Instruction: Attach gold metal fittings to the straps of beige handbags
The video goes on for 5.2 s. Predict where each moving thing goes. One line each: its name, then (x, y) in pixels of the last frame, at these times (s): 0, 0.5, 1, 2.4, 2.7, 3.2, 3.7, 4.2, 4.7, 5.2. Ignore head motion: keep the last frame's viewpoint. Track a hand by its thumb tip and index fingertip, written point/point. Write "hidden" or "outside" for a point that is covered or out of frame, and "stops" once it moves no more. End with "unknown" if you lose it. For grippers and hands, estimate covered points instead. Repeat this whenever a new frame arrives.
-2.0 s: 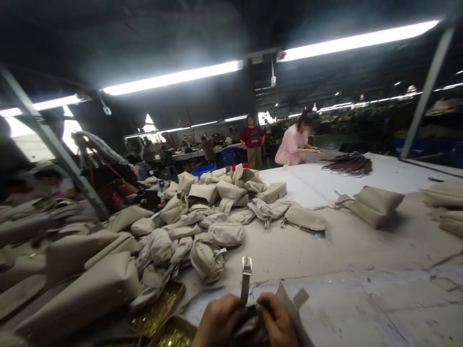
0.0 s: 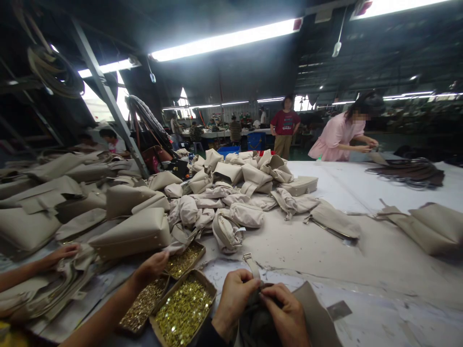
beige handbag with buckle strap: (282, 318) (280, 317) (279, 319) (280, 322) (279, 322) (274, 325) (268, 323) (273, 328) (271, 330) (270, 330)
left hand: (259, 281)/(253, 287) (259, 283)/(252, 289) (260, 281)/(254, 289) (262, 283)/(258, 289) (260, 283)/(257, 289) (261, 280)/(254, 287) (259, 282)/(252, 286) (263, 283)/(257, 287) (263, 294)/(260, 283) (256, 292)/(255, 285)
right hand: (260, 294)/(260, 299) (260, 292)/(261, 297) (259, 292)/(262, 301) (262, 296)/(267, 303) (258, 292)/(266, 302) (254, 291)/(260, 307) (254, 297)/(260, 301) (259, 298)/(262, 302) (263, 295)/(259, 297) (262, 288)/(253, 281)

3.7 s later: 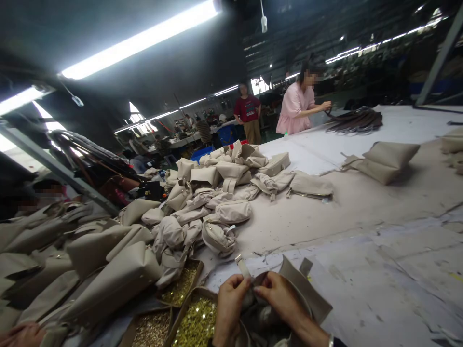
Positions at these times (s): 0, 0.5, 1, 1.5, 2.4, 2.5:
beige handbag with buckle strap: (273, 308) (279, 311) (278, 314) (276, 315) (283, 310) (282, 309)
left hand: (253, 277)/(251, 282) (257, 276)/(256, 280) (261, 286)/(257, 275) (254, 287)/(253, 279) (253, 285)/(253, 279) (252, 286)/(252, 284)
right hand: (257, 290)/(263, 291) (262, 288)/(265, 291) (264, 285)/(261, 288) (260, 279)/(250, 277) (252, 273)/(256, 280) (252, 274)/(256, 280)

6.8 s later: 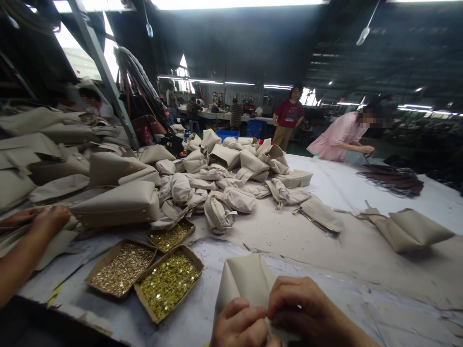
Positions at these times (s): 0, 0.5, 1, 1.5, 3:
left hand: (269, 335)/(275, 341) (272, 336)/(275, 342) (268, 341)/(272, 345) outside/(271, 345) (264, 339)/outside
right hand: (270, 320)/(270, 325) (268, 325)/(268, 328) (265, 327)/(268, 334) (260, 343)/(286, 346) (259, 324)/(279, 336)

